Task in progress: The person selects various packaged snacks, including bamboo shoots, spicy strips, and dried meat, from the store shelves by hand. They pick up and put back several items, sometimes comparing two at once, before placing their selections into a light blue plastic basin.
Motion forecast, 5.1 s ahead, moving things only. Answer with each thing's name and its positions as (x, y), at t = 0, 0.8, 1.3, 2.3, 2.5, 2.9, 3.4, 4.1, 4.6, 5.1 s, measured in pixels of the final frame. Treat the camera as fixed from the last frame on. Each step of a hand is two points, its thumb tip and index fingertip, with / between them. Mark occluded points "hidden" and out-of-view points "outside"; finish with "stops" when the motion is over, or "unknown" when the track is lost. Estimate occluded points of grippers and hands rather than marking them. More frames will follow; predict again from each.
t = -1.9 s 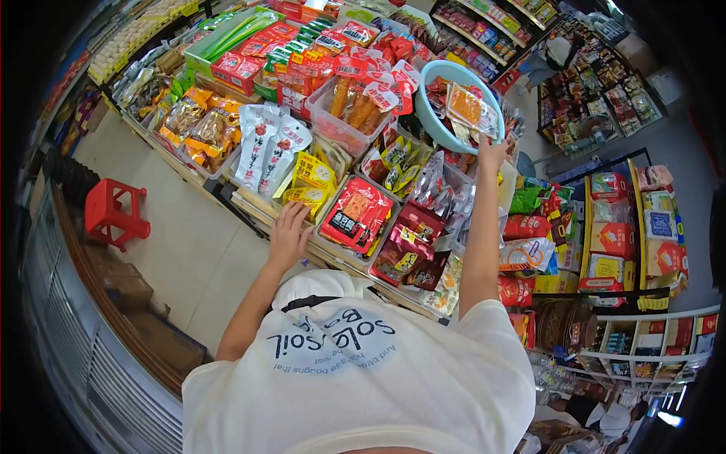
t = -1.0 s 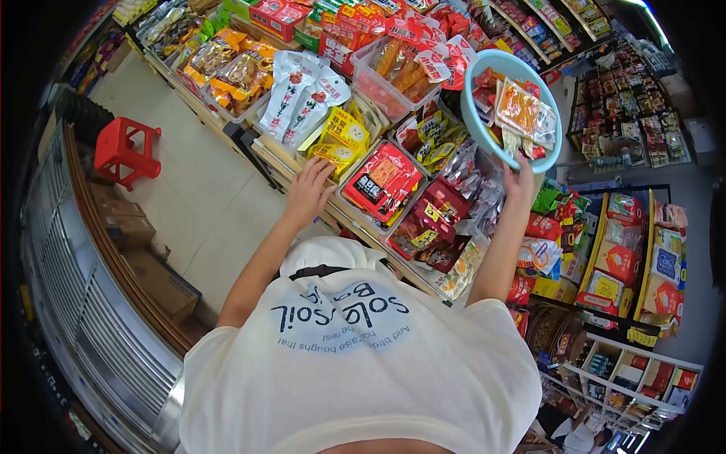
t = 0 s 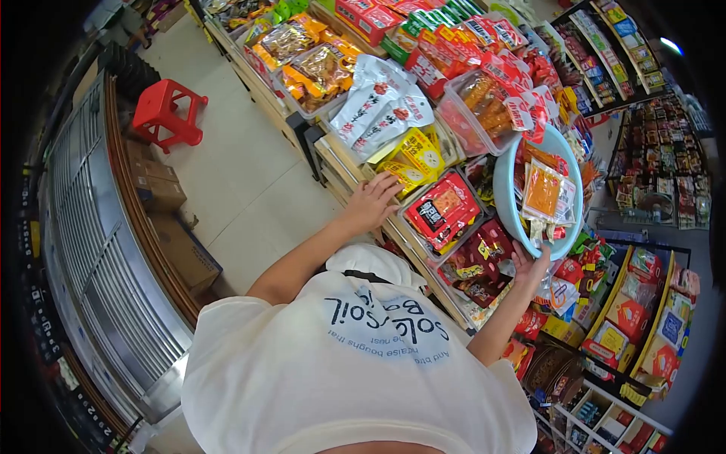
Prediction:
bunch of white snack packets: (392, 123) (392, 123) (391, 115) (456, 153) (581, 188) (550, 185) stops
right hand: (545, 242)/(533, 239) (530, 223)/(549, 228) (385, 115)/(433, 102) (435, 144)/(472, 142) (588, 180)/(605, 193) (534, 185)/(558, 192) (533, 183)/(537, 188) stops

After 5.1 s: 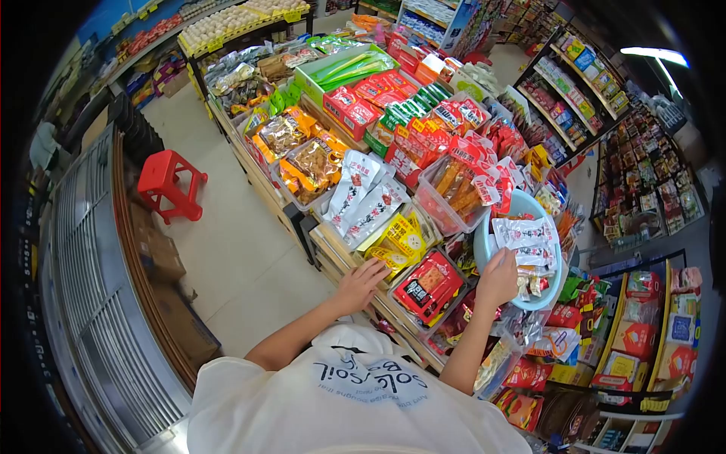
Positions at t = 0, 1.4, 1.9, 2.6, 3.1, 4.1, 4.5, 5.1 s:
bunch of white snack packets: (525, 243) (524, 224) stops
bunch of green bamboo shoot packets: (349, 67) (363, 65) (364, 25) (387, 192) (382, 204) (426, 218) (426, 217) (536, 242)
left hand: (374, 292)/(388, 269) (347, 79)/(345, 66) (333, 57)/(341, 36) (349, 185)/(366, 153) (340, 231)/(365, 218) (393, 255)/(405, 228) (391, 266)/(402, 234) (366, 252)/(379, 238)
right hand: (502, 251)/(507, 250) (498, 242)/(505, 243) (489, 212)/(508, 213) (383, 189)/(406, 187) (376, 204)/(393, 208) (421, 232)/(429, 236) (399, 237)/(422, 228) (535, 249)/(553, 255)

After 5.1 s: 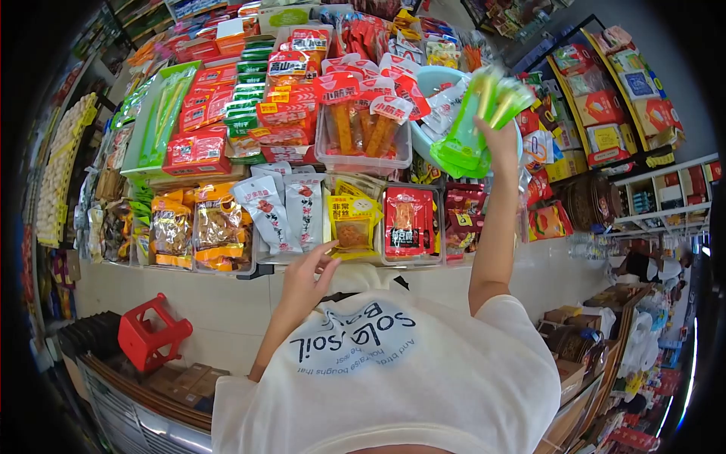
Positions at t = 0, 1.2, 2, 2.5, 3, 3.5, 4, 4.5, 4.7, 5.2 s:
bunch of green bamboo shoot packets: (481, 123) (451, 110) stops
red spicy strip packet: (197, 149) (197, 149) (196, 149) (226, 197) (331, 260) (486, 124) (468, 131) (468, 134) (469, 137) (467, 153)
left hand: (337, 265)/(335, 244) (207, 147)/(194, 123) (199, 156)/(194, 136) (232, 172)/(231, 157) (340, 260)/(327, 232) (294, 228)/(297, 224) (219, 236)/(211, 231) (260, 229)/(243, 221) (262, 230)/(244, 220) (264, 222)/(245, 217)
right hand: (479, 122)/(498, 112) (442, 132)/(456, 120) (443, 133)/(456, 122) (418, 144)/(430, 126) (341, 251)/(347, 232) (514, 134)/(514, 129) (457, 141)/(467, 134) (457, 143)/(460, 137) (455, 143)/(459, 137) (450, 149)/(456, 141)

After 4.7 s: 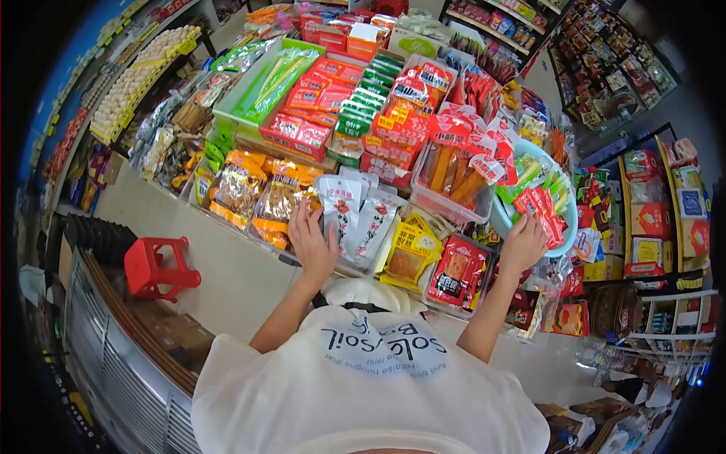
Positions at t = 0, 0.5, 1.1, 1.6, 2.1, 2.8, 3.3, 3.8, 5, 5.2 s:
red spicy strip packet: (541, 216) (534, 231) stops
orange fried dough twist bag: (282, 201) (282, 201) (282, 201) (282, 201) (283, 200) (450, 257) (568, 206) (556, 214) stops
left hand: (331, 226)/(319, 210) (337, 220)/(322, 208) (334, 222)/(324, 210) (329, 236)/(320, 214) (284, 232)/(280, 212) (439, 317)/(454, 310) (416, 309)/(425, 306) (264, 205)/(244, 194) (254, 196)/(217, 191) (250, 199)/(229, 205)
right hand: (525, 217)/(529, 213) (520, 220)/(526, 216) (511, 227)/(519, 215) (509, 226)/(519, 214) (508, 222)/(517, 212) (454, 279)/(451, 257) (570, 229)/(578, 221) (542, 241)/(548, 235) (538, 250)/(545, 241) (543, 258)/(548, 253)

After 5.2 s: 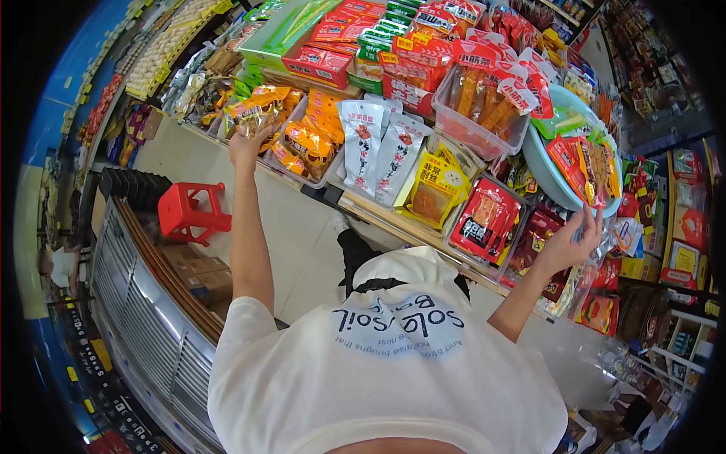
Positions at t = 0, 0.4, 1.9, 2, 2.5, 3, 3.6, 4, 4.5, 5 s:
orange snack bag: (259, 112) (336, 150) (576, 115) stops
yellow snack packet: (434, 188) (434, 188) (434, 188) (434, 188) (434, 188) (434, 188) (436, 189) (467, 172) (451, 182) (403, 145)
left hand: (272, 128)/(253, 135) (344, 164)/(338, 155) unknown
right hand: (582, 211)/(588, 205) (473, 193)/(485, 174) (564, 168)/(585, 162) (564, 167)/(584, 162) (562, 166)/(581, 160) (495, 186)/(503, 173) (450, 188)/(453, 175) (473, 179)/(475, 178) (495, 187)/(491, 172) (469, 192)/(472, 180)

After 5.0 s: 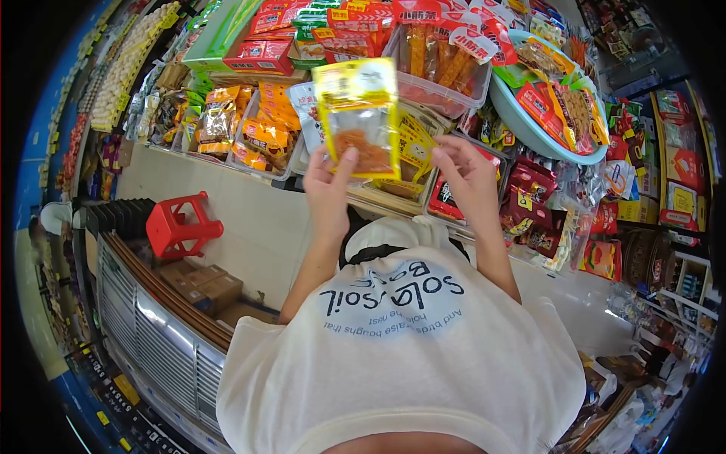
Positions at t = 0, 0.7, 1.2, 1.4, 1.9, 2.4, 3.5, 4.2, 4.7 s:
yellow snack packet: (360, 119) (323, 123) (332, 126) (334, 127) (337, 132) (369, 138) (384, 131) (552, 57) (539, 61)
yellow snack packet: (413, 148) (413, 148) (404, 149) (408, 147) (424, 136) (450, 154) (417, 167) (564, 109) (559, 95)
left hand: (352, 152)/(344, 141) (330, 152)/(319, 144) (337, 156)/(325, 144) (338, 157)/(325, 144) (337, 162)/(329, 153) (355, 170)/(352, 153) (399, 185)/(385, 149) (403, 178)/(401, 155) (395, 166)/(395, 158)
right hand: (435, 156)/(438, 143) (436, 159)/(438, 151) (432, 158)/(435, 149) (432, 160)/(435, 148) (453, 142)/(453, 141) (506, 140)/(494, 141) (418, 160)/(431, 131) (570, 91)/(582, 86) (574, 105)/(600, 108)

